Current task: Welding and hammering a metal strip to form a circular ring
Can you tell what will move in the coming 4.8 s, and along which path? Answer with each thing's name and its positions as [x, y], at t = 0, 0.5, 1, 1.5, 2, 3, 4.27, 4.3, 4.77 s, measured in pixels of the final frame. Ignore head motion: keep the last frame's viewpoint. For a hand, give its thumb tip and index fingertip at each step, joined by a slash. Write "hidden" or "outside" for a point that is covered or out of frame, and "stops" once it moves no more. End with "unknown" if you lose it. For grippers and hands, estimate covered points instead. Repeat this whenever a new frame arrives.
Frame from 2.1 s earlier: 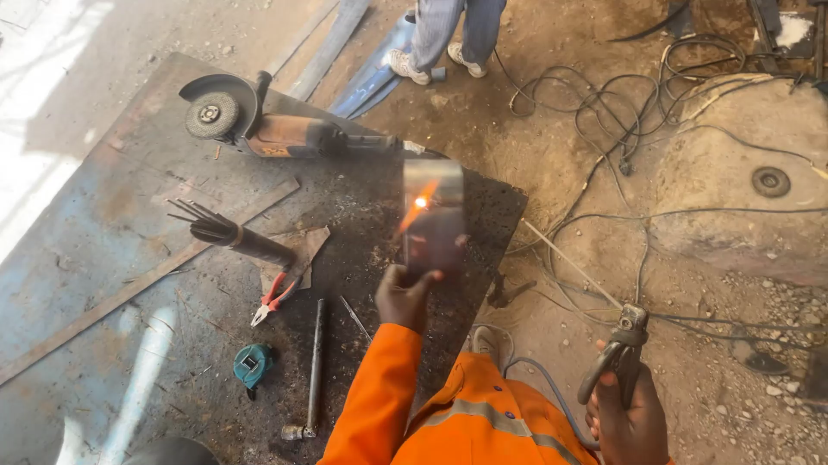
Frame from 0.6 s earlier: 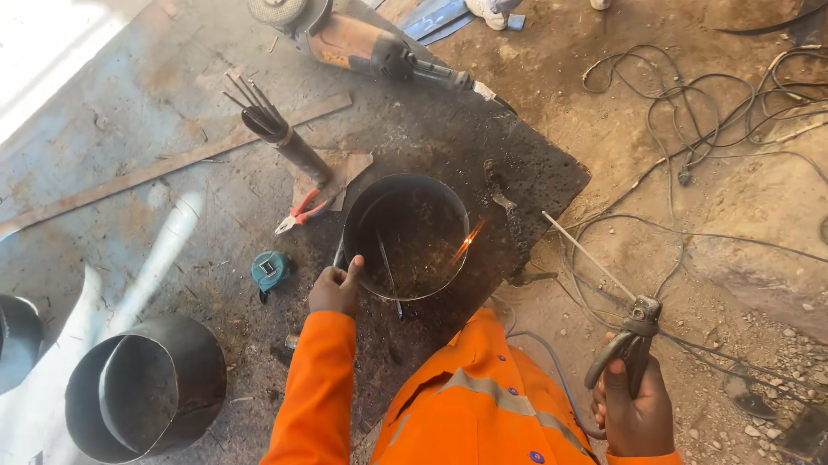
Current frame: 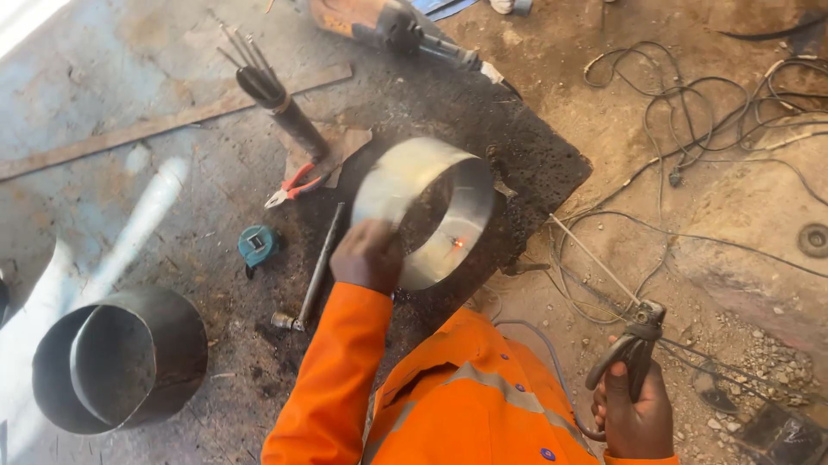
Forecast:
welded steel ring: [424, 213] [454, 228] [456, 230] [480, 213] [452, 231] [286, 346] [154, 461] [154, 450] [274, 355]
welding electrode holder with rod: [637, 345] [633, 351] [634, 348] [633, 345] [629, 311] [525, 162] [510, 185] stops
metal-handled hammer: [316, 278] [316, 278] [316, 278] [316, 278] [316, 278] [316, 278] [378, 354] [388, 352] [390, 294]
left hand: [381, 235]/[388, 244] [407, 267]/[409, 275] [413, 273]/[402, 285] [476, 260]/[422, 196] [445, 288]/[395, 229] [307, 379]/[250, 400] outside outside unknown
right hand: [619, 360]/[614, 338] [615, 364]/[608, 344] [618, 355]/[610, 362] [622, 352]/[609, 349] [601, 322]/[610, 326] [537, 169]/[544, 154] [401, 358]/[412, 346] [412, 360]/[421, 349] [391, 302]/[404, 304]

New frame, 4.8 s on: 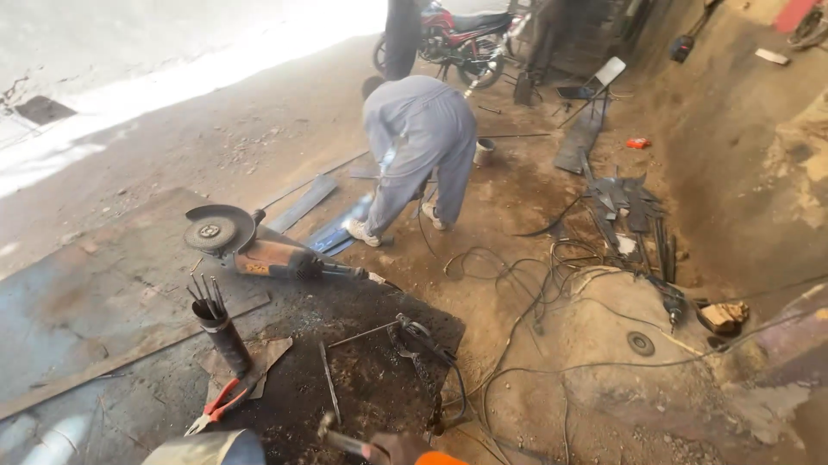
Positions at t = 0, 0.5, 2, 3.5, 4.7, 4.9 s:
welded steel ring: outside [324, 435] [347, 376] [355, 370] [346, 378] [350, 374]
metal-handled hammer: [347, 440] hidden [369, 420] [380, 413] [382, 401] [370, 422]
right hand: [350, 448]/[360, 458] outside [391, 423]/[397, 440] [398, 430]/[404, 441] [403, 415]/[406, 436] [389, 428]/[398, 453]

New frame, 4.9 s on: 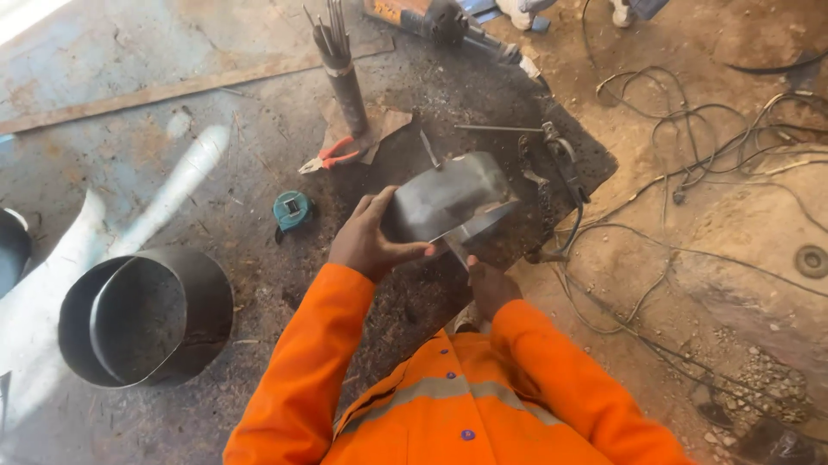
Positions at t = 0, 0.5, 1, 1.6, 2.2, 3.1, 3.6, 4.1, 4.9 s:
welded steel ring: [453, 199] [448, 207] [457, 205] [443, 211] [439, 212] [388, 260] [389, 256] [372, 248] [344, 253]
metal-handled hammer: [458, 251] [482, 248] [465, 257] [482, 261] [475, 256] [529, 292] [493, 256] [456, 260] [623, 241]
left hand: [433, 250]/[394, 188] [433, 252]/[392, 190] [436, 262]/[399, 192] [429, 261]/[389, 197] [419, 268]/[378, 205] [324, 291]/[374, 294] [320, 288]/[367, 294] [305, 282]/[354, 284] [285, 289]/[326, 274]
right hand: [472, 259]/[473, 281] [494, 260]/[486, 277] [482, 274]/[479, 295] [503, 282]/[495, 299] [498, 285]/[490, 302] [551, 318]/[537, 340] [532, 302]/[512, 330] [501, 295]/[491, 334] [639, 300]/[586, 314]

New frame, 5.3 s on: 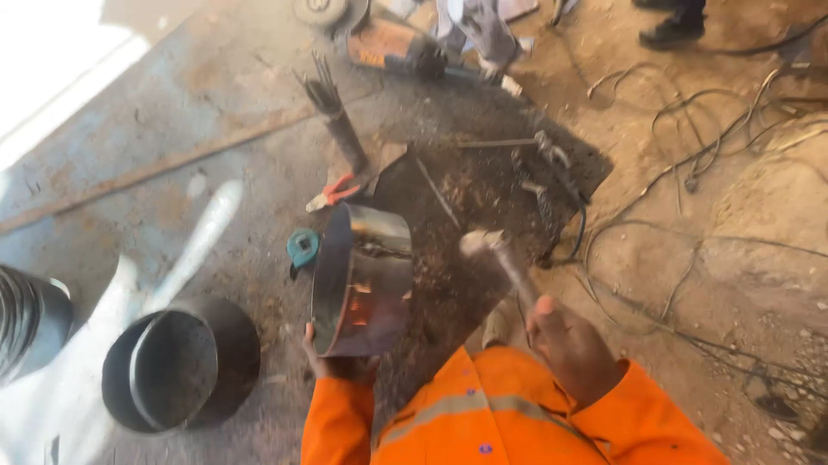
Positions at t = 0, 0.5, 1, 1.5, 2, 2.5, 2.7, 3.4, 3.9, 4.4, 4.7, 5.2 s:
welded steel ring: [362, 279] [380, 268] [388, 269] [379, 281] [390, 274] [375, 261] [376, 259] [401, 248] [432, 248] [423, 245] [423, 244] [443, 246]
metal-handled hammer: [511, 265] [539, 267] [728, 278] [547, 267] [449, 303] [415, 288] [422, 286] [453, 217] [493, 223] [558, 221] [699, 226] [520, 253]
left hand: [311, 317]/[350, 299] [298, 333]/[335, 312] [310, 322]/[345, 302] [320, 320]/[359, 301] [340, 314]/[379, 309] [311, 290]/[333, 310] [304, 270]/[321, 311] [328, 217]/[347, 249] [384, 193]/[392, 223] [416, 172]/[410, 201] [412, 167]/[405, 187] [395, 140]/[411, 150]
right hand: [544, 298]/[530, 331] [573, 305]/[554, 341] [709, 356]/[624, 342] [584, 317]/[555, 347] [486, 337]/[486, 362] [452, 316]/[457, 338] [463, 313]/[465, 330] [486, 241]/[488, 271] [548, 245]/[536, 266] [611, 253]/[594, 276] [649, 262]/[586, 271] [553, 288]/[541, 314]

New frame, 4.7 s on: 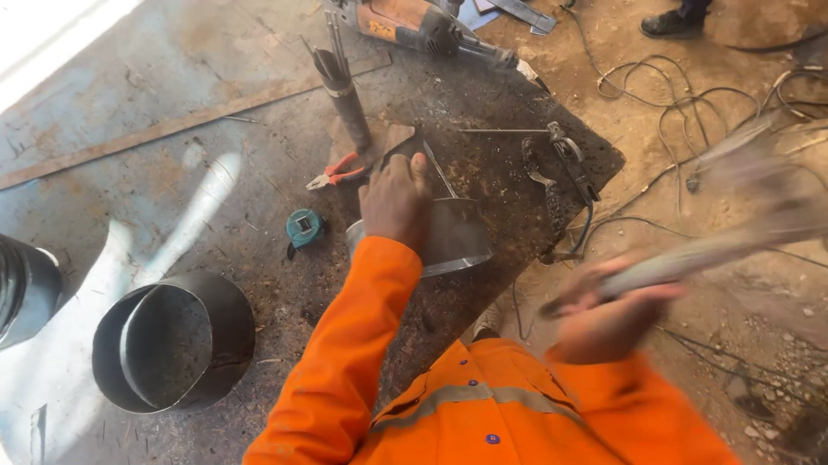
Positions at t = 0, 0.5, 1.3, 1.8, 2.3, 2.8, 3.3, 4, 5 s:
welded steel ring: [427, 239] [449, 243] [455, 240] [440, 244] [435, 254] [445, 249] [439, 254] [382, 291] [417, 273]
metal-handled hammer: [718, 239] [526, 253] [547, 249] [775, 199] [500, 252] [698, 241] [532, 275] [530, 298] [514, 291]
left hand: [419, 159]/[411, 179] [406, 132]/[422, 143] [453, 178]/[438, 210] [425, 161]/[435, 146] [411, 160]/[424, 142] [436, 175]/[446, 159] [455, 196]/[441, 207] [314, 320]/[326, 317] [365, 313]/[345, 307]
right hand: [664, 273]/[596, 277] [557, 290]/[543, 315] [576, 285]/[563, 318] [744, 280]/[663, 255] [540, 293]/[530, 298] [643, 294]/[609, 300] [566, 311]/[544, 335] [549, 328]/[536, 338] [454, 297]/[453, 313]

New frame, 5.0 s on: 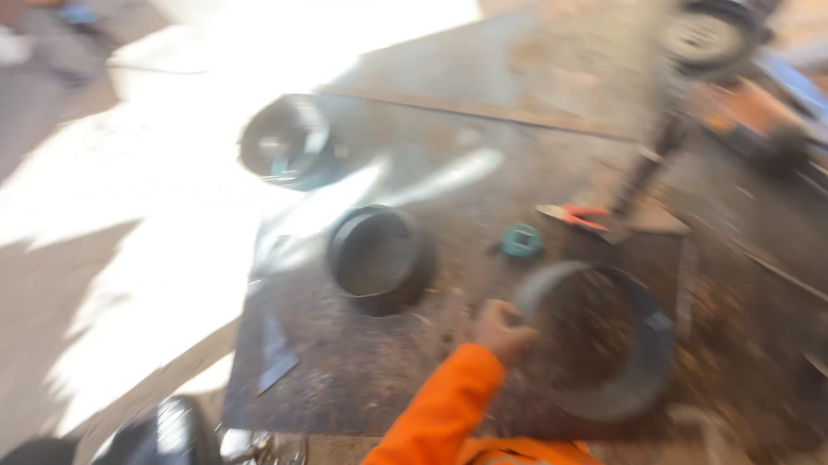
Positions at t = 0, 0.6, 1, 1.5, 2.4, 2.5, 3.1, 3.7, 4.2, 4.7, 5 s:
welded steel ring: [595, 338] [627, 309] [621, 296] [644, 307] [652, 321] [636, 322] [596, 349] [587, 314] [574, 316] [623, 346] [626, 364]
metal-handled hammer: [705, 437] [715, 445] outside outside outside outside outside outside outside outside [715, 400]
left hand: [527, 334]/[510, 316] [556, 255]/[566, 296] [575, 239]/[551, 271] [612, 240]/[595, 271] [629, 247]/[594, 258] [605, 249]/[581, 268] [512, 325]/[514, 347] [534, 350]/[532, 354] [531, 370]/[533, 351] [645, 283]/[618, 307] [632, 306]/[597, 336]
right hand: [629, 389]/[609, 401] [704, 431]/[678, 442] outside outside outside outside outside outside outside outside outside

